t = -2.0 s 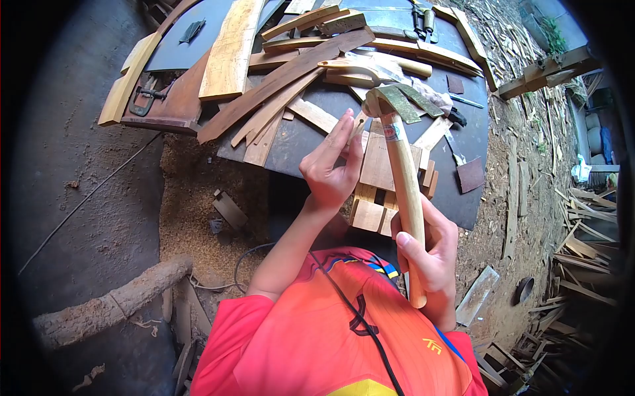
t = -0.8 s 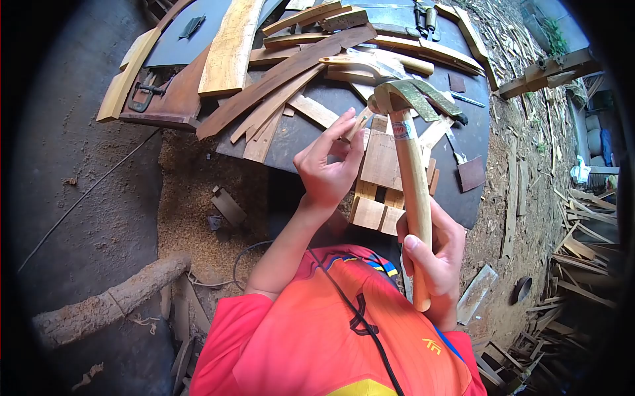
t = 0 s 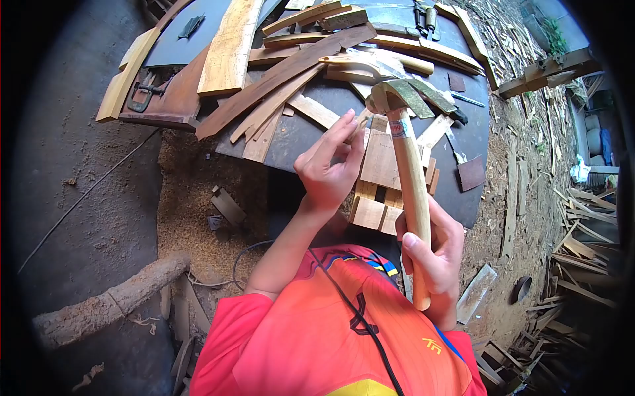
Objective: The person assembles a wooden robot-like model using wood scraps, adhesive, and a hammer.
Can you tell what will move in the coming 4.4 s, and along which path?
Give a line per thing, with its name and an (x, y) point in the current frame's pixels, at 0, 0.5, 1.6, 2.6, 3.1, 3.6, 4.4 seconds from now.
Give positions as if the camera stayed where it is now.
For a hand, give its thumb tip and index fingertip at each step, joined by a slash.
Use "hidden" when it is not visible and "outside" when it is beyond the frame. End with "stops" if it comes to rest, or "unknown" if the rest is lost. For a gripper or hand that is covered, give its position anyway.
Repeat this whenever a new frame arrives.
claw hammer with wooden handle: (410, 171) (408, 171) (405, 178) (426, 176) (414, 174) (465, 156) hidden
left hand: (360, 133)/(354, 125) (365, 136)/(357, 127) (362, 134)/(352, 134) (363, 132)/(351, 135) (361, 133)/(351, 133) (309, 102)/(302, 92) outside/(490, 21)
right hand: (404, 238)/(403, 187) (403, 237)/(402, 185) (403, 247)/(403, 195) (408, 248)/(404, 198) (410, 234)/(401, 191) (458, 176)/(474, 153) (509, 59)/(504, 26)

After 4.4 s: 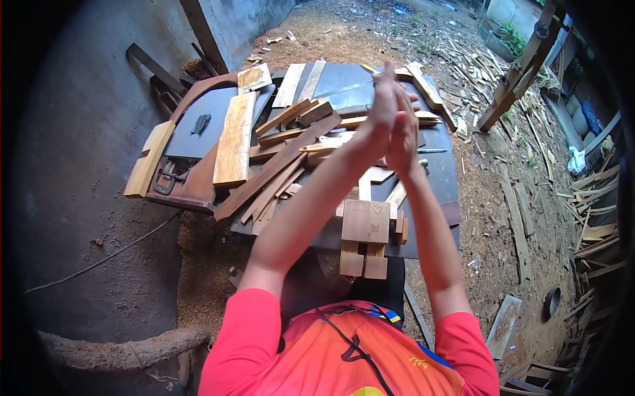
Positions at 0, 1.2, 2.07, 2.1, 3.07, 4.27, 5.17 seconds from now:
claw hammer with wooden handle: hidden (415, 183) (415, 183) (415, 183) (415, 183) (436, 175) (438, 185)
left hand: (373, 64)/(403, 83) (253, 222)/(277, 190) (275, 223)/(289, 196) (276, 223)/(290, 196) unknown
right hand: (411, 111)/(410, 83) (531, 302)/(570, 222) (522, 290)/(561, 213) (523, 289)/(560, 213) (523, 292)/(556, 227) (431, 179)/(439, 166) (385, 221)/(396, 219)

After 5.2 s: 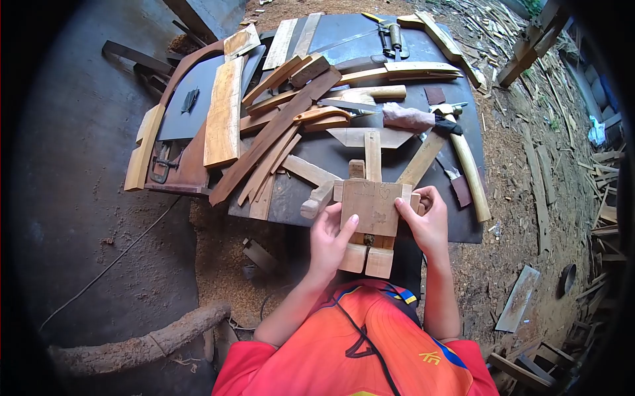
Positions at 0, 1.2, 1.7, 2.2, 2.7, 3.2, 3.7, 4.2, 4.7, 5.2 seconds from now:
wooden robot model with wings: (371, 207) (392, 222) (165, 154) (154, 147) (160, 151) stops
left hand: (356, 217)/(348, 203) (377, 222)/(367, 194) (156, 166)/(139, 168) (155, 151)/(145, 163) (168, 158)/(153, 167) (174, 165)/(155, 171) (176, 166)/(156, 170) (181, 183)/(165, 181) (231, 181)/(227, 176) (270, 94)/(257, 81)
right hand: (399, 201)/(412, 198) (432, 224)/(448, 204) (416, 202)/(413, 194) (415, 206)/(412, 206) (409, 202)/(406, 205) stops

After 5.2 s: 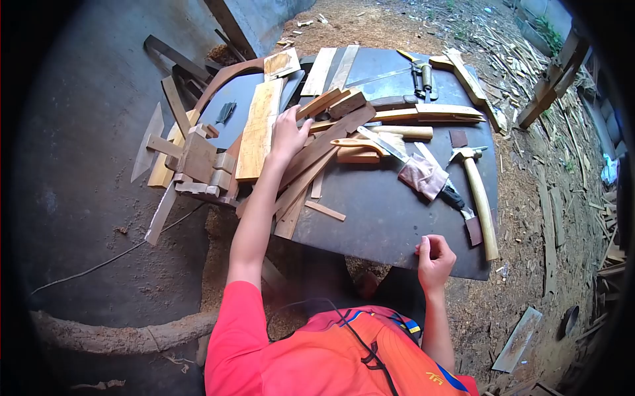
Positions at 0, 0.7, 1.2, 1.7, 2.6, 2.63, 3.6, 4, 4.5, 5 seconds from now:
square wooden block with orange stick attached: (338, 102) (344, 101) (344, 95) (349, 94) (402, 238) (402, 238) (391, 234) (390, 234) (395, 237) (390, 241)
left hand: (309, 121)/(298, 106) (342, 115)/(321, 87) (341, 108)/(330, 81) (348, 108)/(340, 80) (388, 253)/(409, 216) (388, 253)/(408, 216) (364, 238)/(368, 228) (371, 260)/(369, 228) (339, 254)/(338, 243) (385, 277)/(370, 227)
right hand: (425, 238)/(424, 240) (425, 239)/(423, 241) (424, 239)/(422, 241) (424, 240)/(423, 242) (403, 258)/(418, 234) (401, 258)/(415, 235) (397, 256)/(408, 239) (394, 257)/(409, 231) (393, 260)/(421, 220) (387, 270)/(410, 231)

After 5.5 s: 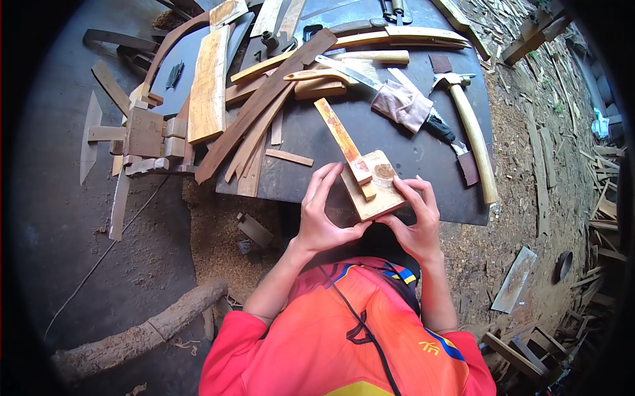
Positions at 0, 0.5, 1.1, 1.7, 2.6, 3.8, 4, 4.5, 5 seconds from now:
square wooden block with orange stick attached: (371, 184) (372, 170) (373, 166) (364, 166) stops
left hand: (364, 219)/(342, 164) (361, 206)/(342, 146) (361, 202)/(342, 141) (352, 200)/(340, 146) (300, 165)/(294, 158) (324, 165)/(315, 148) (324, 166)/(315, 148) (318, 167)/(318, 161) (315, 167)/(315, 161)
right hand: (380, 218)/(395, 179) (376, 209)/(400, 165) (378, 202)/(405, 156) (377, 197)/(384, 170) (374, 196)/(385, 172) (478, 172)/(493, 162) (480, 172)/(494, 163) (488, 160)/(499, 157) (475, 43)/(488, 43)

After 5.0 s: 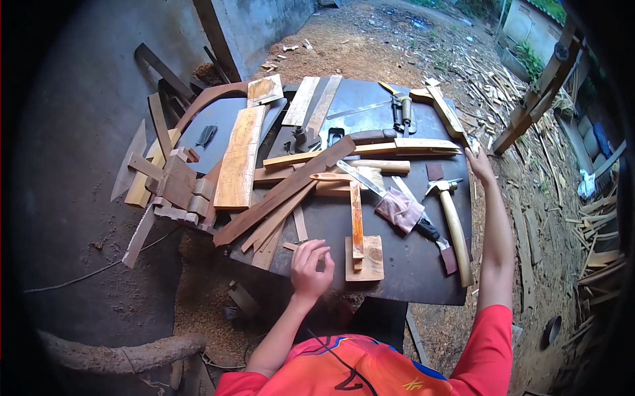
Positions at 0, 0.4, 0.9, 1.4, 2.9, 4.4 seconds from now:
gun-shaped wooden piece: (447, 113) (447, 113) (465, 99) (368, 216) (400, 242) (465, 223)
left hand: (326, 255)/(327, 250) (327, 253)/(328, 249) (318, 256)/(321, 248) (313, 238)/(315, 218) (376, 271)/(376, 258) (398, 292)/(400, 260)
right hand: (465, 148)/(476, 146) (469, 149)/(475, 154) (503, 166)/(506, 160) (492, 219)/(494, 209) (432, 253)/(412, 241) (455, 288)/(453, 262)

